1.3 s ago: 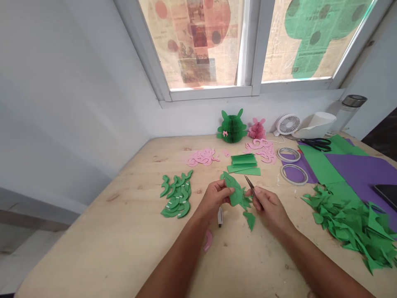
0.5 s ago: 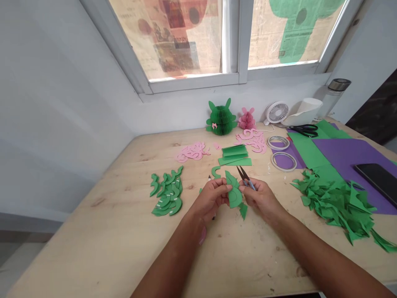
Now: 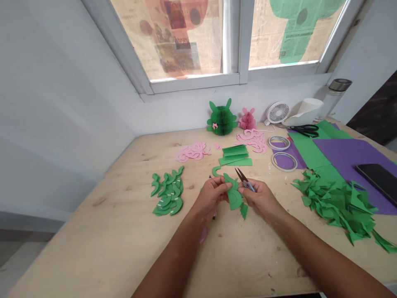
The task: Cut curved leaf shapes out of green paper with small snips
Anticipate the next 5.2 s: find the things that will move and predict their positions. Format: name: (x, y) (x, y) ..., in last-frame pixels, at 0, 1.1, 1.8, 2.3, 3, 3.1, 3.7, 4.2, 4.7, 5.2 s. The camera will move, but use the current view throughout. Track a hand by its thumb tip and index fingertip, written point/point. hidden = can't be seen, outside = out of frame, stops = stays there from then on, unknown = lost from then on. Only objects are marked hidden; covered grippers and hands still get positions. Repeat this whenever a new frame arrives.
green paper piece: (233, 192) (225, 181) (225, 180) (225, 185) stops
small snips: (244, 181) (242, 186) (240, 187) (237, 187) stops
left hand: (233, 184)/(232, 188) (223, 174)/(222, 177) (221, 174)/(220, 177) (223, 175)/(221, 180) stops
right hand: (238, 188)/(240, 191) (243, 180)/(236, 193) (240, 183)/(235, 196) (238, 186)/(245, 205) (236, 187)/(235, 202) stops

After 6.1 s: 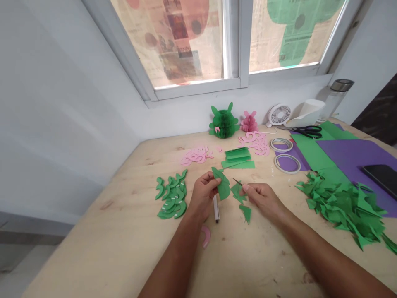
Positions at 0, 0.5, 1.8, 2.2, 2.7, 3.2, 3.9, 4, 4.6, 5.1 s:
green paper piece: (222, 185) (225, 193) (235, 184) (232, 180) (232, 179) (225, 174) (224, 174) (225, 175) (225, 176) (222, 175)
small snips: (241, 185) (242, 183) (261, 174) (257, 176) (258, 177) (257, 179) (237, 189) stops
left hand: (223, 180)/(219, 181) (231, 187)/(227, 188) (239, 189)/(236, 191) (233, 184)/(232, 185) (233, 183)/(232, 185) (225, 178)/(224, 180) (225, 178)/(224, 179) (225, 179)/(225, 179) (225, 180)/(225, 181) (222, 180)/(222, 180)
right hand: (242, 186)/(242, 200) (244, 185)/(241, 198) (251, 178)/(253, 182) (247, 181)/(251, 187) (248, 181)/(252, 185) (258, 173)/(249, 183) (239, 187)/(239, 205) stops

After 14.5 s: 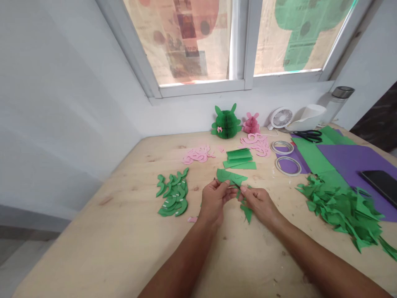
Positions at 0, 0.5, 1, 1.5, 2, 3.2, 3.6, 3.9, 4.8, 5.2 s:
green paper piece: (230, 177) (230, 177) (230, 178) (230, 178) (230, 178) (230, 178) (229, 177) (230, 177) (238, 183) (241, 187)
small snips: (239, 189) (240, 189) (240, 188) (239, 188) (239, 189) (239, 188) (239, 188) (240, 188) (258, 179) (258, 177)
left hand: (233, 181)/(229, 182) (233, 181)/(230, 182) (233, 182)/(230, 183) (233, 182)/(230, 184) (232, 183)/(230, 184) (233, 183)/(230, 184) (233, 183)/(230, 184) (233, 182)/(230, 183) (242, 187)/(240, 186) (241, 186)/(237, 188)
right hand: (241, 187)/(239, 203) (241, 187)/(239, 203) (241, 187)/(239, 204) (241, 188)/(238, 203) (241, 187)/(238, 203) (241, 187)/(238, 203) (242, 186)/(238, 203) (241, 187)/(238, 204) (249, 182)/(253, 192) (251, 181)/(259, 191)

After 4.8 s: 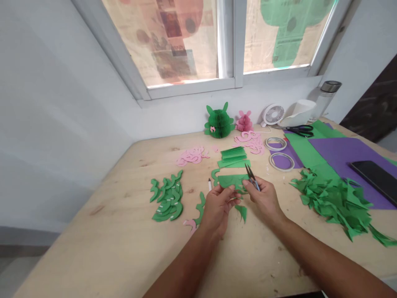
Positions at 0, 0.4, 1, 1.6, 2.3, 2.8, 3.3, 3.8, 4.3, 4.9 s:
green paper piece: (231, 182) (235, 187) (240, 191) (232, 184) (239, 188) (232, 184) (231, 180) (226, 178) (227, 180) (237, 196)
small snips: (252, 177) (251, 175) (253, 174) (248, 172) (255, 173) (254, 173) (251, 176) (247, 179) (245, 181) (249, 177)
left hand: (236, 186)/(234, 185) (234, 186)/(231, 188) (241, 191)/(237, 194) (232, 185)/(229, 186) (238, 190)/(233, 189) (226, 182)/(217, 174) (224, 178)/(218, 173) (227, 183)/(227, 182) (225, 181)/(222, 186) (240, 191)/(235, 191)
right hand: (242, 181)/(247, 191) (244, 180)/(253, 189) (246, 177)/(248, 185) (248, 176)/(241, 183) (246, 178)/(249, 183) (246, 178)/(249, 185) (242, 180)/(245, 186) (239, 184)/(241, 191) (237, 186)/(237, 191) (241, 183)/(243, 187)

